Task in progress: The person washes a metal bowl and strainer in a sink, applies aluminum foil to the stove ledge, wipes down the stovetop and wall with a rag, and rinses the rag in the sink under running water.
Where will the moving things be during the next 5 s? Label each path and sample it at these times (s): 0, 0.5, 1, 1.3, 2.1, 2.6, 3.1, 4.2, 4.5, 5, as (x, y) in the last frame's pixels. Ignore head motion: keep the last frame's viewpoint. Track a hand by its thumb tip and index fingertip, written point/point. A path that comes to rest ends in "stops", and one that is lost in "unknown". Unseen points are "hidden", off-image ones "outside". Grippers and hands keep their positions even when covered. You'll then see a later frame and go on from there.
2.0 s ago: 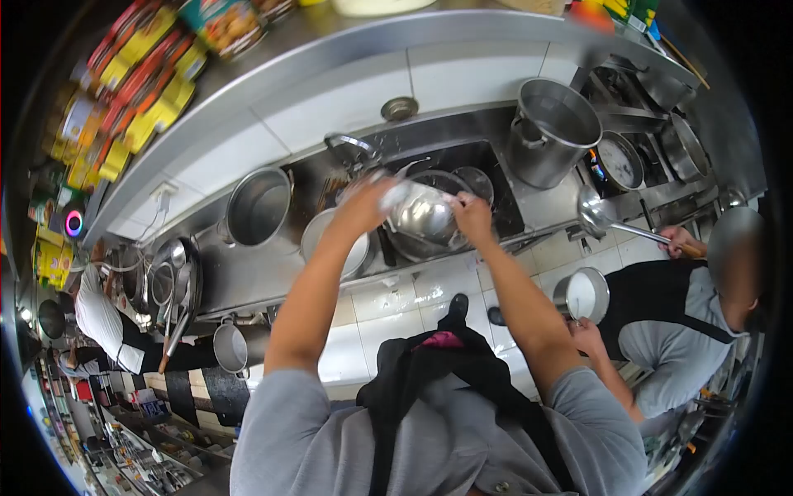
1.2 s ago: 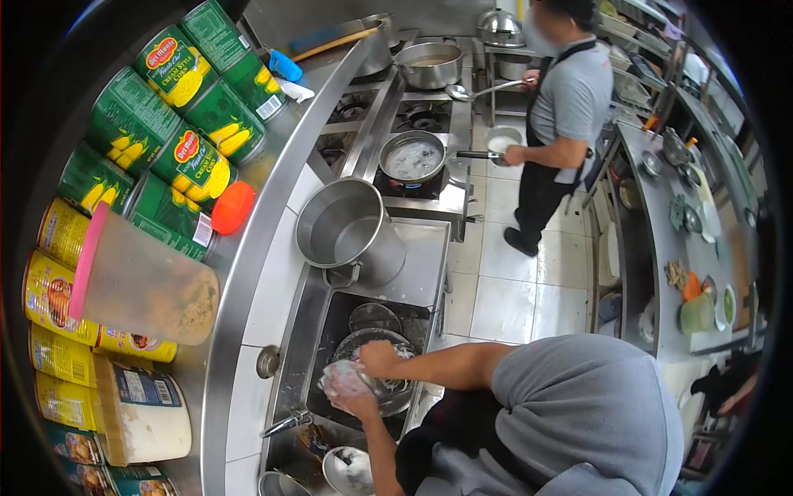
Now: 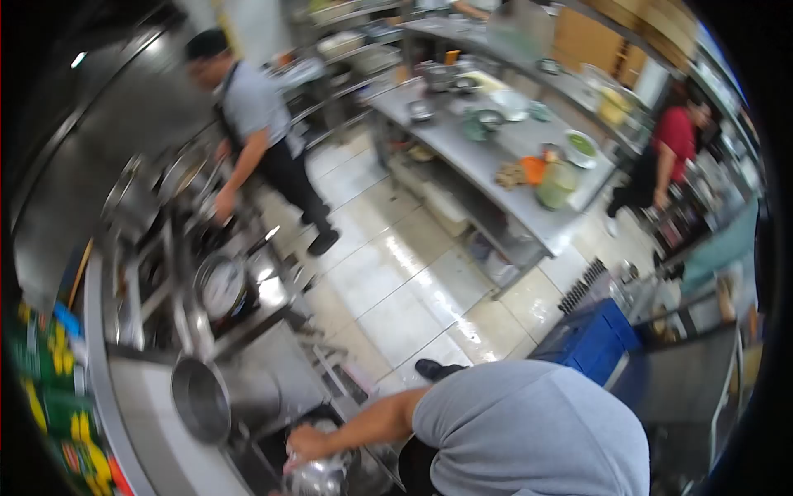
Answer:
large steel mixing bowl: (320, 471) (318, 468) (317, 465) (316, 463) (326, 467) (327, 474) (337, 462) (327, 461) (330, 464) (314, 458)
soapy gray sponge: hidden hidden hidden hidden hidden hidden hidden outside (324, 428) (345, 475)
left hand: (282, 488)/(267, 482) (286, 391)/(272, 381) (262, 381)/(249, 373) (256, 473)/(249, 475) outside (283, 495)/(271, 493) outside outside (329, 435)/(310, 439) (351, 484)/(337, 490)
right hand: (290, 468)/(296, 450) (294, 457)/(301, 445) (291, 431)/(302, 427) (293, 461)/(292, 462) (302, 490)/(319, 478) (284, 485)/(297, 484) (306, 464)/(318, 455) (301, 429)/(291, 436) (301, 440)/(291, 446) (284, 442)/(277, 449)

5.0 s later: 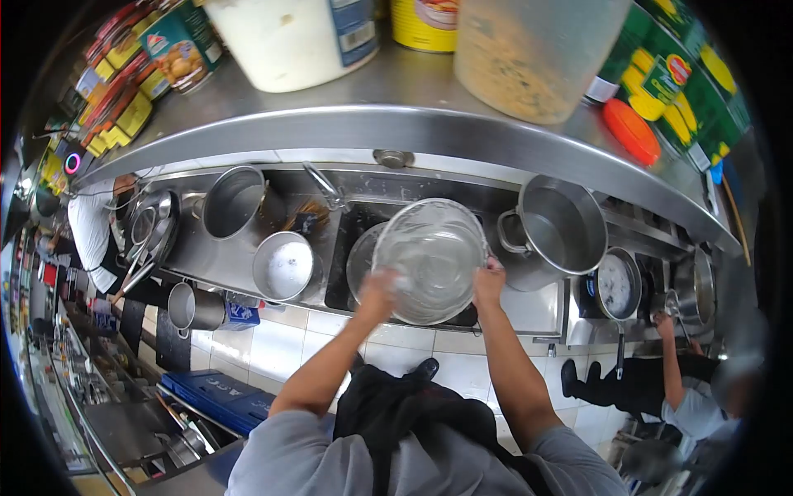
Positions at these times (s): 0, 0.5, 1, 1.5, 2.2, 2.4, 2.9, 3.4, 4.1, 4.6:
large steel mixing bowl: (431, 260) (402, 271) (390, 263) (390, 263) (390, 263) (390, 259) (395, 256) (388, 267) (389, 259) (422, 252)
soapy gray sponge: (399, 284) (275, 268) stops
chrome gooseneck faucet: (322, 185) (323, 177) (299, 176) stops
left hand: (390, 289)/(393, 271) (349, 208)/(347, 198) (346, 189)/(354, 195) (338, 262)/(334, 254) (341, 217)/(337, 207) (348, 211)/(346, 206) (352, 228)/(355, 232) (345, 228)/(343, 237) (356, 259)/(357, 245) (349, 219)/(356, 223)
right hand: (473, 263)/(470, 249) (440, 273)/(442, 267) (356, 202)/(340, 209) (355, 215)/(360, 220) (348, 240)/(351, 245) (380, 240)/(379, 235) (375, 211)/(393, 218) (348, 223)/(370, 228) (355, 216)/(369, 225) (462, 222)/(452, 231)

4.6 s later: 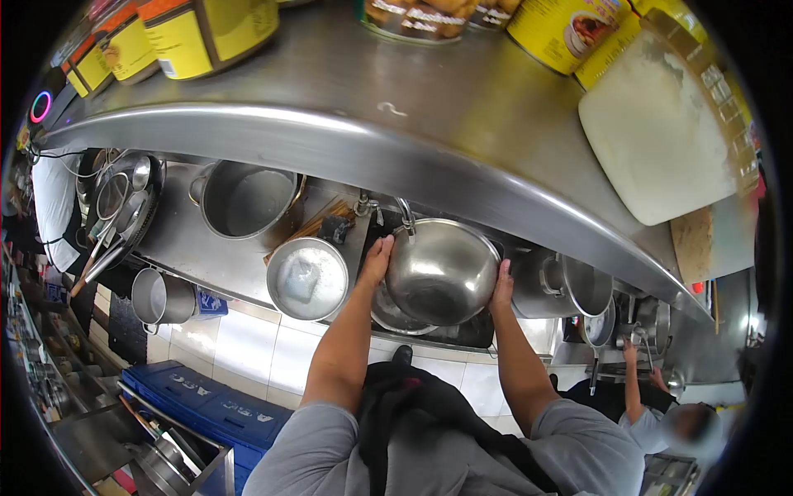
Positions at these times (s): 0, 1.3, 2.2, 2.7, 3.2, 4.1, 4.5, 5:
large steel mixing bowl: (442, 272) (427, 271) (403, 291) (413, 317) (414, 303) (424, 262) (431, 294) (404, 306)
left hand: (391, 234)/(392, 238) (444, 295)/(444, 290) (399, 334)/(368, 313) (367, 315)/(365, 317) (417, 245)/(421, 240) (410, 272)/(398, 256) (413, 245)/(420, 232) (466, 280)/(476, 261)
right hand: (504, 257)/(487, 260) (436, 231)/(440, 221) (450, 324)/(449, 319) (416, 271)/(414, 250) (469, 274)/(470, 272) (479, 297)/(477, 293) (489, 321)/(493, 317) (480, 313)/(477, 305)

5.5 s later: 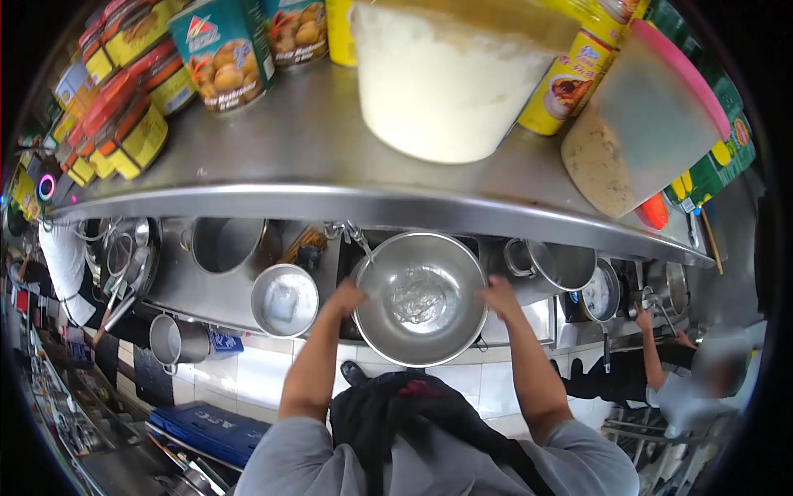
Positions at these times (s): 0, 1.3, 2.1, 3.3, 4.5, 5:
large steel mixing bowl: (419, 299) (387, 280) (421, 277) (429, 277) (510, 384) (567, 238)
perforated steel colander bowl: (394, 309) (394, 309) (394, 309) (394, 309) (392, 292) (390, 286)
left hand: (368, 294)/(365, 289) (386, 290)/(380, 260) (368, 237)/(384, 245) (365, 287)/(356, 283) (369, 279)/(367, 271) (360, 274)/(356, 267)
right hand: (482, 289)/(479, 284) (391, 238)/(380, 246) (422, 320)/(427, 315) (452, 312)/(459, 308) (515, 440)/(524, 436) (592, 302)/(598, 306)

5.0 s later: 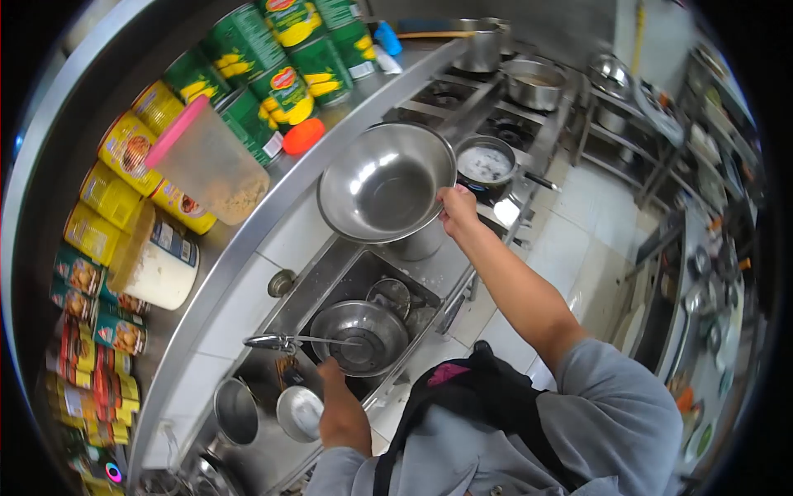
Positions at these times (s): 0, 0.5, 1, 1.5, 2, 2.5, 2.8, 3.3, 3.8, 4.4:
perforated steel colander bowl: (357, 337) (351, 337) (363, 338) (349, 327) (360, 332) (359, 329) (360, 321) (354, 330) (348, 324) (354, 329)
left hand: (329, 353)/(326, 351) (334, 340)/(327, 341) (337, 334)/(327, 347) (307, 341)/(300, 339) (310, 334)/(314, 337) (320, 332)/(320, 336) (316, 353)/(307, 353) (336, 370)/(336, 363) (337, 327)/(340, 324) (357, 367)/(349, 354)
right hand: (435, 192)/(443, 188) (389, 279)/(397, 287) (319, 344)/(328, 330) (304, 330)/(322, 318) (303, 331)/(317, 318) (314, 328)/(327, 312) (333, 280)/(349, 278) (355, 292)/(360, 297) (310, 339)/(304, 322) (367, 293)/(360, 289)

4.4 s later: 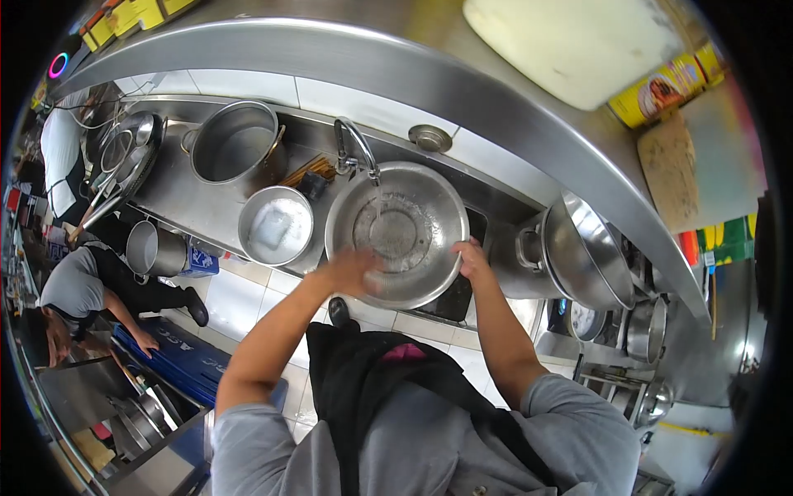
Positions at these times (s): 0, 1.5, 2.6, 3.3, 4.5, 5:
perforated steel colander bowl: (396, 234) (602, 254) (582, 238) stops
wire mesh skimmer: (429, 251) (429, 251) (395, 239) (387, 231) (401, 241) (392, 257)
left hand: (373, 277)/(384, 259) (557, 188)/(544, 167) (347, 247)/(347, 238) (348, 223)/(353, 220) (337, 256)/(345, 247) (381, 185)/(386, 184)
right hand: (452, 246)/(452, 233) (601, 326)/(623, 326) (379, 195)/(382, 195) (414, 259)/(416, 275) (418, 269)/(419, 263) (411, 274)/(415, 278)

